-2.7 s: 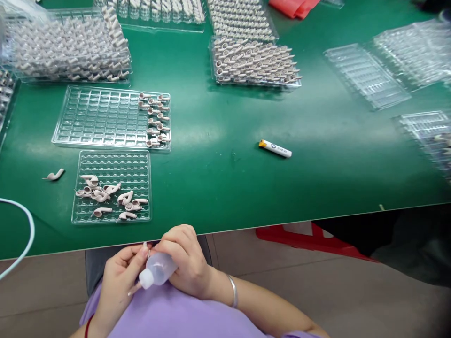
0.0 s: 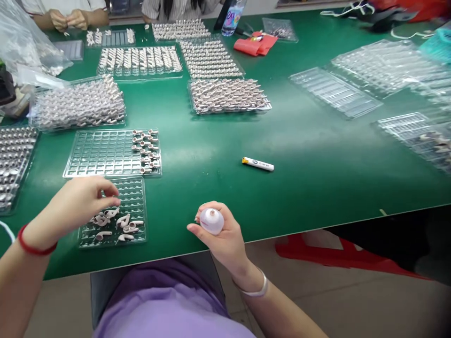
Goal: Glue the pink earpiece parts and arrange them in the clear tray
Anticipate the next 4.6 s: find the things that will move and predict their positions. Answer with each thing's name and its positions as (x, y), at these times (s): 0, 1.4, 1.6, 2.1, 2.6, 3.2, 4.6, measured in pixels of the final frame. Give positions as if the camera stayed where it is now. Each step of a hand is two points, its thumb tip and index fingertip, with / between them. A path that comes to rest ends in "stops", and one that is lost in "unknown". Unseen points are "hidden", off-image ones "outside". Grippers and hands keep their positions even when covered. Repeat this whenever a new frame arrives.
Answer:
translucent glue bottle: (211, 220) (168, 261) (170, 268) (170, 270) (170, 270) (162, 296) (161, 288)
pink earpiece shell: hidden (128, 257) (130, 255) (130, 256) (130, 257) (145, 278) (147, 271)
left hand: (122, 198)/(117, 201) (125, 265)/(131, 257) (125, 262)/(130, 253) (127, 263)/(132, 254) (128, 261)/(131, 254) (147, 281)/(152, 280) (150, 276)/(155, 279)
right hand: (189, 225)/(201, 217) (165, 278)/(164, 248) (168, 281)/(162, 250) (168, 281)/(160, 253) (167, 282)/(160, 252) (160, 280)/(152, 273) (163, 270)/(160, 268)

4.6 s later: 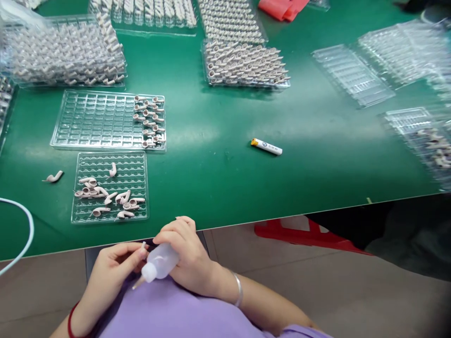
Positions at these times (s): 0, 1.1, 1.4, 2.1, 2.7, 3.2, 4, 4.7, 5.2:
translucent glue bottle: (160, 263) (211, 198) (211, 197) (210, 197) (209, 198) (168, 233) (171, 248) stops
pink earpiece shell: (144, 247) (136, 124) (135, 126) (133, 123) (138, 126) stops
pink earpiece shell: (113, 170) (113, 170) (113, 170) (113, 170) (110, 165) (125, 232) stops
left hand: (148, 252)/(151, 254) (134, 123)/(136, 126) (124, 139)/(118, 142) (131, 124)/(131, 124) (114, 173)/(102, 176) (117, 241)/(125, 231) stops
right hand: (161, 246)/(159, 244) (189, 205)/(199, 195) (189, 205)/(199, 195) (188, 204)/(199, 194) (188, 205)/(198, 194) (166, 253)/(167, 221) (168, 260)/(165, 231) stops

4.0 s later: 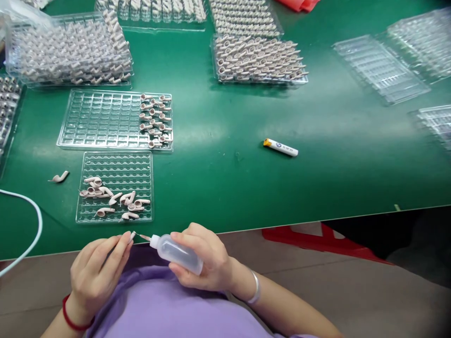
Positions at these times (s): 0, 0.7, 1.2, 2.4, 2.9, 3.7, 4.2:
translucent glue bottle: (177, 253) (176, 253) (176, 254) (159, 265) (158, 265) (202, 208) (204, 207)
pink earpiece shell: (132, 236) (132, 236) (132, 235) (146, 248) (146, 247) (141, 135) (144, 137)
left hand: (121, 245)/(130, 234) (122, 245)/(132, 234) (122, 245)/(130, 234) (152, 250)/(152, 256) (150, 248)/(152, 252) (137, 129)/(141, 136) (140, 156)/(132, 159)
right hand: (174, 265)/(171, 236) (173, 265)/(170, 235) (174, 264)/(171, 237) (165, 250)/(157, 247) (163, 250)/(155, 244) (182, 214)/(191, 200) (183, 212)/(193, 198)

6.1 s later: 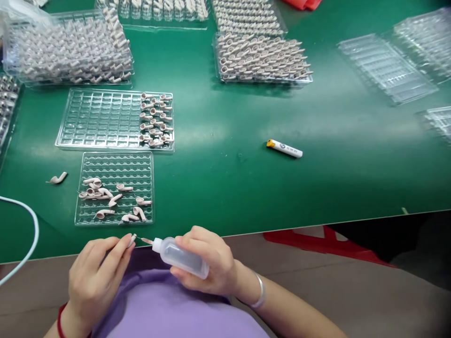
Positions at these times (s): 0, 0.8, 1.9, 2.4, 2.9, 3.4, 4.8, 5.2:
translucent glue bottle: (182, 257) (180, 256) (158, 271) (157, 273) (204, 242) (214, 215) (176, 256) (173, 256)
pink earpiece shell: (133, 239) (133, 239) (146, 251) (146, 250) (143, 240) (132, 140) stops
pink earpiece shell: (124, 188) (124, 188) (124, 188) (124, 188) (124, 188) (124, 188) (126, 241) (126, 240)
left hand: (125, 247)/(130, 237) (124, 247)/(129, 238) (152, 254)/(151, 261) (151, 252)/(152, 254) (143, 246)/(144, 243) (131, 139)/(133, 142) (122, 246)/(127, 237) (122, 245)/(127, 236)
right hand: (177, 271)/(175, 242) (174, 270)/(172, 241) (168, 258)/(162, 259) (166, 256)/(161, 260) (178, 254)/(201, 226) (193, 224)/(209, 205) (171, 269)/(169, 240) (168, 268)/(165, 240)

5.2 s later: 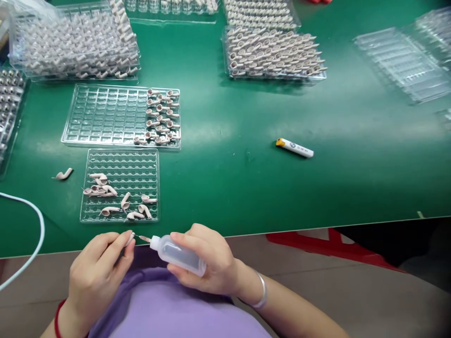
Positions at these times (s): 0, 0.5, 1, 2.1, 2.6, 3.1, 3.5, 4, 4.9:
translucent glue bottle: (179, 254) (179, 254) (175, 277) (167, 273) (207, 238) (215, 210) (219, 208) (217, 208) (185, 240)
pink earpiece shell: (131, 237) (130, 237) (147, 257) (153, 249) (150, 235) (134, 123) (140, 127) stops
pink earpiece shell: (149, 200) (149, 200) (149, 200) (149, 200) (149, 200) (149, 200) (149, 200) (147, 191) (137, 234)
left hand: (127, 242)/(132, 233) (126, 242)/(132, 233) (150, 262)/(154, 255) (158, 250)/(160, 251) (153, 243)/(152, 240) (136, 119)/(135, 123) (151, 172)/(147, 176) (145, 190)/(149, 193) (126, 244)/(140, 230)
right hand: (173, 266)/(171, 238) (173, 265)/(171, 237) (168, 266)/(166, 247) (171, 254)/(165, 250) (182, 241)/(195, 224) (191, 215)/(207, 200) (193, 213)/(211, 198) (191, 215)/(208, 198) (178, 257)/(185, 226)

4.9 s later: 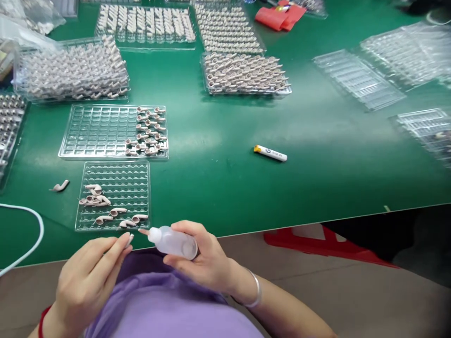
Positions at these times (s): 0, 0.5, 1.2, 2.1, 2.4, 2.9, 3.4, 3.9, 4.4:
translucent glue bottle: (174, 242) (173, 257) (174, 257) (158, 273) (157, 275) (156, 276) (187, 222) (191, 216) (191, 216)
pink earpiece shell: (130, 238) (129, 243) (129, 243) (145, 255) (145, 255) (146, 254) (148, 270) (160, 276) (162, 284)
left hand: (121, 250)/(133, 235) (123, 253)/(131, 240) (122, 252)/(132, 239) (149, 261)/(152, 264) (150, 258)/(153, 266) (149, 258)/(152, 269) (151, 265)/(153, 272) (162, 281)/(165, 291) (162, 289)/(172, 282)
right hand: (169, 260)/(173, 230) (169, 268)/(164, 239) (171, 269)/(167, 239) (164, 259)/(156, 256) (162, 261)/(156, 257) (160, 261)/(156, 258) (174, 232)/(186, 210) (177, 281)/(181, 271) (169, 289)/(174, 282)

